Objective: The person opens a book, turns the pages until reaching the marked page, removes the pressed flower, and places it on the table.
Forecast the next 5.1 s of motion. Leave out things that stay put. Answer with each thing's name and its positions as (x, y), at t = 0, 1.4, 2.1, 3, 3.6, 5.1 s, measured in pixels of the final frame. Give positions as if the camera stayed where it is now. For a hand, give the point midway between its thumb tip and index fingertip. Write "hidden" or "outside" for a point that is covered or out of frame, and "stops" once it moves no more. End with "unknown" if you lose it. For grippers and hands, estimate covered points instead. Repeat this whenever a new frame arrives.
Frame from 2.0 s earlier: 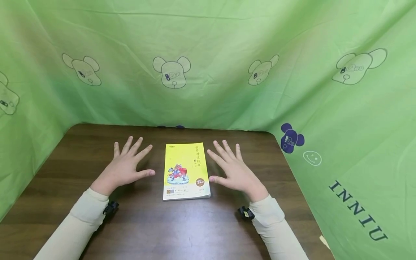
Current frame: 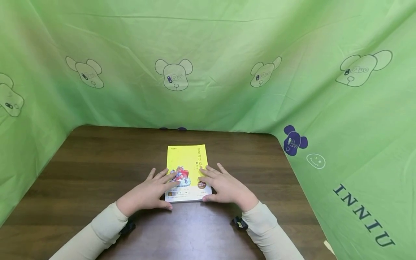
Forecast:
yellow paperback book: (187, 173) (187, 172) (187, 171) (187, 171) (185, 171) (170, 171)
left hand: (188, 195) (187, 194) (187, 192) (188, 187) (184, 170) (170, 180)
right hand: (211, 189) (211, 192) (209, 186) (213, 179) (214, 174) (210, 193)

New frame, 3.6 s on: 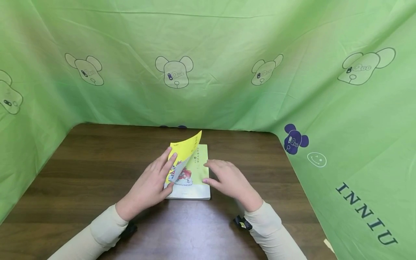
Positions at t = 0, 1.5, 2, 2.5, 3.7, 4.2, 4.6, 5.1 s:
yellow paperback book: (186, 170) (170, 170) stops
left hand: (185, 169) (171, 179) (172, 181) (174, 182) (178, 183) (181, 186) stops
right hand: (215, 173) (211, 193) (211, 193) (211, 192) (217, 188) (215, 181) stops

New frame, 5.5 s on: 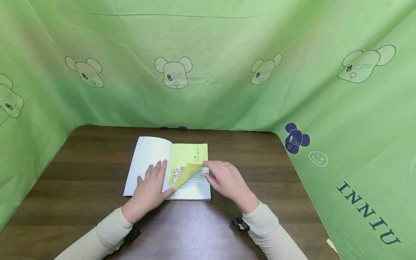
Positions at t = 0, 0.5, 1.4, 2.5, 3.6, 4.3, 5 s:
left hand: (181, 175) (176, 169) (180, 173) (177, 181) (176, 184) (182, 188) (182, 188)
right hand: (214, 170) (212, 183) (212, 192) unknown

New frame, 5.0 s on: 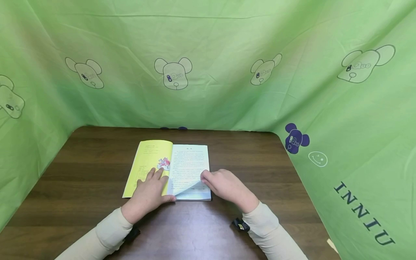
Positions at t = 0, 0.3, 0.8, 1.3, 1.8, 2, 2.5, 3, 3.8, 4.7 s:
left hand: (182, 189) (181, 188) (180, 182) (178, 171) (175, 170) (175, 170) (177, 173) (179, 178) (174, 185) (179, 186)
right hand: (215, 180) (214, 179) (215, 171) (214, 176) (212, 192) (213, 194) (214, 196) unknown

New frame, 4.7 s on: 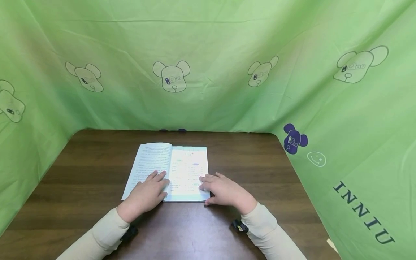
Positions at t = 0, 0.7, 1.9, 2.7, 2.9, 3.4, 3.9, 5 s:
left hand: (178, 187) (179, 188) (183, 192) (183, 191) (182, 190) (181, 178) (176, 172) (176, 174)
right hand: (214, 197) (215, 196) (215, 183) (214, 180) (214, 177) (215, 173) (213, 191) (213, 196)

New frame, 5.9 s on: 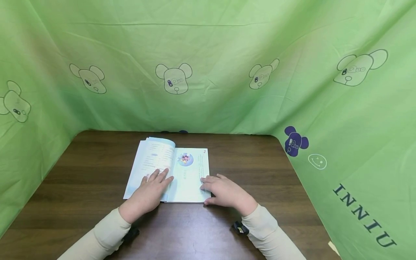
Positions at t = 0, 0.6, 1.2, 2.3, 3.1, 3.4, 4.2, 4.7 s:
left hand: (176, 184) (176, 185) (182, 187) (183, 190) (181, 180) (178, 174) (177, 175) (176, 178)
right hand: (215, 196) (217, 197) (218, 190) (216, 182) (214, 174) (213, 182) (214, 196) (213, 196)

